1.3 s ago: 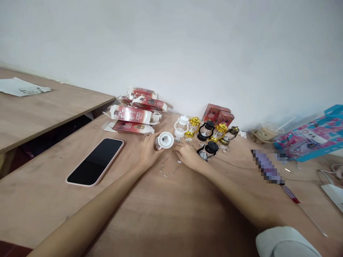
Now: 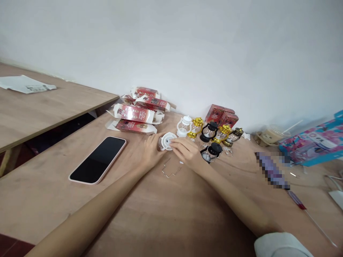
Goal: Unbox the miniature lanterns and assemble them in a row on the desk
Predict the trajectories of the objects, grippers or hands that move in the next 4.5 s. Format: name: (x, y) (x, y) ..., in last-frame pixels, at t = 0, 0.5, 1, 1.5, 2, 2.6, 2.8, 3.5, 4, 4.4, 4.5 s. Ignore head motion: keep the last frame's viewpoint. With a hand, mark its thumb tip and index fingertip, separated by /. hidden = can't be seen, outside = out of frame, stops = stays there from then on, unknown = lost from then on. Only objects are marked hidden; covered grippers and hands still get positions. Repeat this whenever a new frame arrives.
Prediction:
small white battery cover: (181, 162) (181, 162) (181, 162) (181, 162) (181, 162) (182, 162) (180, 158) (172, 140) (172, 141) stops
left hand: (170, 146)/(167, 135) (168, 144)/(163, 134) (170, 147)/(167, 136) (169, 147)/(166, 136) (169, 147)/(167, 137) (166, 147)/(163, 132) (168, 147)/(161, 137) (161, 149)/(166, 141) stops
right hand: (174, 148)/(168, 147) (172, 151)/(166, 141) (175, 145)/(170, 145) (175, 145)/(170, 146) (172, 142)/(178, 134) (182, 162)/(182, 164) (182, 158)/(181, 160) (174, 140)/(171, 141) (173, 140)/(171, 141) (173, 145)/(168, 144) (172, 147)/(168, 146)

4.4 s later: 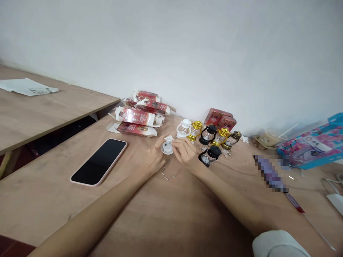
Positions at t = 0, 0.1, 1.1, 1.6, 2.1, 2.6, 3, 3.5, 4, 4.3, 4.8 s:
white miniature lantern: (168, 146) (168, 146) (167, 145) (165, 143) (167, 142) (169, 144) (176, 155) (180, 161) stops
thin wire lantern handle: (170, 174) (170, 174) (170, 174) (170, 174) (177, 172) (198, 171) (200, 167) (201, 165) stops
left hand: (162, 151)/(167, 139) (160, 152)/(167, 140) (166, 149)/(167, 136) (168, 148)/(160, 138) (168, 146)/(155, 140) (170, 148)/(157, 142) (177, 156)/(169, 149) (178, 164)/(171, 154) (179, 167)/(172, 156) stops
right hand: (173, 147)/(168, 146) (172, 149)/(168, 149) (173, 158)/(168, 147) (169, 185)/(167, 187) (178, 188)/(172, 186) (193, 184)/(187, 178) (200, 167)/(197, 161) (204, 161)/(198, 164) stops

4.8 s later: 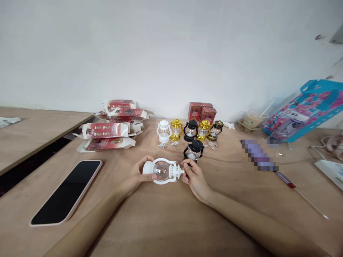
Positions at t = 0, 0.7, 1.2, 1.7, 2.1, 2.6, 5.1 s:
white miniature lantern: (162, 171) (162, 170) (161, 169) (160, 170) (147, 153) (160, 155) hidden
red cardboard lantern box: (105, 130) (105, 130) (105, 130) (105, 130) (105, 130) (105, 130) (173, 177)
left hand: (158, 176)/(153, 164) (158, 177)/(153, 163) (158, 176)/(152, 162) (155, 179)/(152, 164) (147, 159)/(140, 153) (160, 170)/(155, 159) (153, 187)/(159, 193)
right hand: (183, 163)/(183, 166) (185, 162)/(183, 167) (186, 162)/(184, 166) (185, 162)/(183, 166) (178, 202)/(167, 197) (161, 158)/(168, 142) (194, 202)/(186, 168)

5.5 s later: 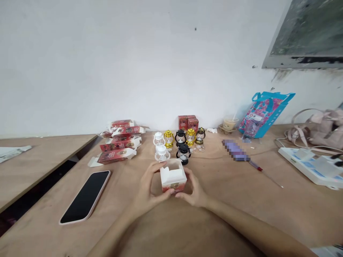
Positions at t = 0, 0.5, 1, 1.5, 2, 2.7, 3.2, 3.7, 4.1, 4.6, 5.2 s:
red cardboard lantern box: (173, 177) (176, 187) (170, 184) (169, 185) (166, 186) (168, 181) (168, 188) (165, 189) (162, 189) (161, 191) (156, 191)
left hand: (170, 187)/(165, 165) (171, 195)/(175, 191) (169, 190)/(169, 192) (169, 192)/(167, 195) (174, 193)/(177, 197) (176, 195)/(181, 189) (177, 197)/(183, 194) (177, 201)/(178, 193) (174, 199)/(174, 188) (175, 197)/(175, 190) (172, 194)/(176, 187)
right hand: (177, 196)/(179, 168) (185, 201)/(185, 188) (187, 188)/(185, 187) (188, 186)/(187, 186) (184, 192)/(181, 185) (190, 180)/(182, 177) (190, 184)/(186, 187) (190, 188)/(186, 187) (185, 202)/(179, 195) (185, 199)/(181, 184) (180, 195)/(175, 188)

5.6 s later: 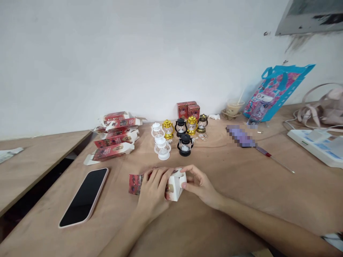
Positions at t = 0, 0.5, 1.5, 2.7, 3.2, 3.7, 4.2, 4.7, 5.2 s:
black miniature lantern: (185, 145) (185, 145) (185, 145) (185, 145) (170, 173) (179, 175) (176, 163) (172, 168) (168, 171)
red cardboard lantern box: (161, 183) (163, 185) (171, 173) (172, 178) (168, 172) (164, 167) (170, 178) (172, 183) (174, 181)
left hand: (169, 186)/(174, 171) (164, 187)/(172, 176) (184, 216)/(178, 188) (169, 190)/(162, 162) unknown
right hand: (182, 187)/(183, 176) (184, 188)/(183, 177) (184, 203)/(182, 189) (186, 152)/(186, 134) (190, 169)/(170, 145) (190, 193)/(184, 148) (175, 176)/(184, 139) (170, 186)/(180, 156) (171, 188)/(179, 171)

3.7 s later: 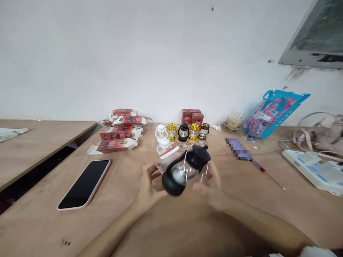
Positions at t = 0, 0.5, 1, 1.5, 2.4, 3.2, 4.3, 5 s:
black miniature lantern: (185, 170) (180, 161) (176, 166) (172, 168) (177, 164) (182, 176) hidden hidden
red cardboard lantern box: (167, 166) (171, 176) (172, 181) (174, 180) (175, 183) (180, 178) (179, 179) (191, 104)
left hand: (173, 187)/(158, 166) (174, 188)/(160, 164) (175, 183)/(165, 163) (176, 183)/(165, 164) (179, 187)/(163, 168) (178, 189)/(176, 166) (180, 191)/(169, 165) (178, 197)/(182, 184)
right hand: (195, 186)/(191, 149) (178, 174)/(190, 141) (172, 182)/(185, 156) (173, 184)/(182, 169) (184, 157)/(173, 147) (192, 169)/(184, 164) (183, 193)/(175, 181) (191, 107)/(193, 93)

